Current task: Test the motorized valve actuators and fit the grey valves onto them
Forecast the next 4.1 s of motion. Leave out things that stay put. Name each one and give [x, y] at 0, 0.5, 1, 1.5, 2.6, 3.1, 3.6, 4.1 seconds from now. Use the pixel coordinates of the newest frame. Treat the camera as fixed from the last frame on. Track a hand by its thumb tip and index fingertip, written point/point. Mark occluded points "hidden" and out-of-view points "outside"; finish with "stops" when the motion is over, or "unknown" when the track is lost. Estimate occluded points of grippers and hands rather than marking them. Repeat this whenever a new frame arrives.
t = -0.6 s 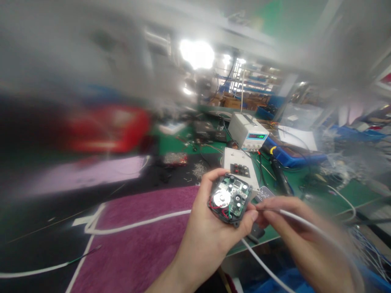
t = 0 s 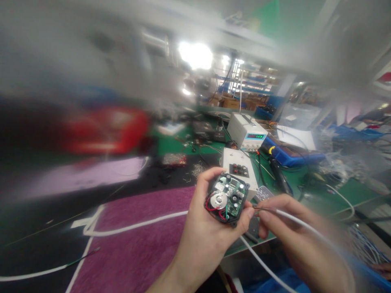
black valve actuator with white cable: [227, 199] [231, 185] [247, 188] [246, 188] [245, 190] [244, 193] [241, 190] [240, 190]
left hand: [255, 209]/[226, 174] [251, 193]/[229, 162] [253, 199]/[250, 175] [250, 199]/[249, 173] [247, 200]/[249, 175] [246, 201]/[249, 175] [243, 197]/[244, 173] [241, 197]/[245, 173]
right hand: [262, 212]/[260, 214] [260, 193]/[258, 195] [250, 160]/[250, 162] [249, 162]/[248, 162] [243, 161]/[244, 163] [242, 163]/[241, 165] [240, 160]/[241, 162] [239, 162]/[239, 164]

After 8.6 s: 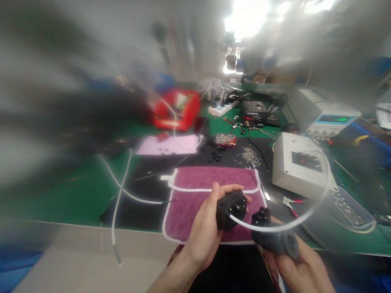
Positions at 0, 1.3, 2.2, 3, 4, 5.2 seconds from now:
black valve actuator with white cable: [232, 210] [244, 223] [238, 218] [239, 198] [237, 198] [236, 196]
grey plastic valve: hidden [270, 239] [264, 229] [246, 186] [241, 183] [256, 194]
left hand: [215, 185]/[240, 190] [232, 204]/[251, 203] [254, 227]/[239, 198] [236, 188]/[243, 188] [238, 187]/[243, 187] [245, 192]/[241, 185]

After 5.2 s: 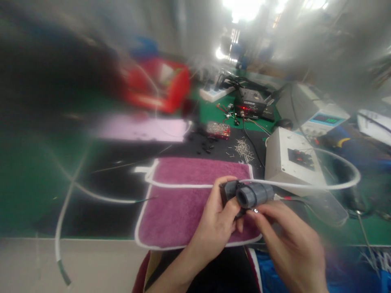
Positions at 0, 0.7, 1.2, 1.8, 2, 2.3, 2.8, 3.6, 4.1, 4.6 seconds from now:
black valve actuator with white cable: [231, 196] [231, 196] [232, 199] [231, 194] [229, 194] [228, 195] [233, 201] [230, 201] [231, 208] [234, 209]
grey plastic valve: [254, 195] [257, 198] [238, 181] [248, 189] [251, 192] [251, 192] [254, 196] [252, 200] [257, 213] [259, 224]
small silver screw: [255, 211] [249, 213] [256, 194] [251, 204] [250, 207] [246, 206] hidden hidden hidden hidden
left hand: [243, 192]/[236, 183] [243, 195]/[237, 184] [231, 186]/[235, 186] [237, 190]/[235, 183] [240, 190]/[235, 183] [238, 191]/[235, 183] [240, 194]/[240, 188] [235, 191]/[238, 190] [261, 243]/[242, 194] [262, 249]/[245, 197]
right hand: [256, 211]/[253, 213] [256, 216]/[252, 216] [264, 202]/[253, 194] [256, 205]/[252, 203] [253, 204]/[249, 207] [254, 204]/[250, 199] [256, 203]/[256, 190] [251, 211]/[256, 190] [254, 230]/[260, 200] [276, 208]/[271, 202]

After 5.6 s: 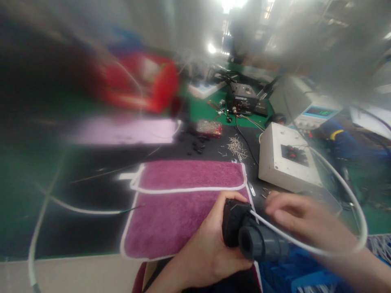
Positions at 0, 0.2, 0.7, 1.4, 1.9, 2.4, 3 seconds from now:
black valve actuator with white cable: [234, 221] [234, 222] [234, 221] [231, 214] [231, 217] [253, 239] [252, 249]
grey plastic valve: [263, 243] [263, 243] [263, 242] [254, 231] [254, 234] [255, 274] outside
left hand: [263, 267]/[248, 210] [262, 267]/[247, 209] [263, 267]/[248, 210] [252, 242]/[238, 199] [250, 247]/[240, 202] [253, 262]/[257, 237] outside/[259, 252]
right hand: [267, 214]/[265, 220] [267, 221]/[264, 220] [261, 220]/[261, 225] [328, 193]/[324, 192] [323, 195]/[316, 194] [312, 245]/[302, 236] [294, 276]/[280, 275]

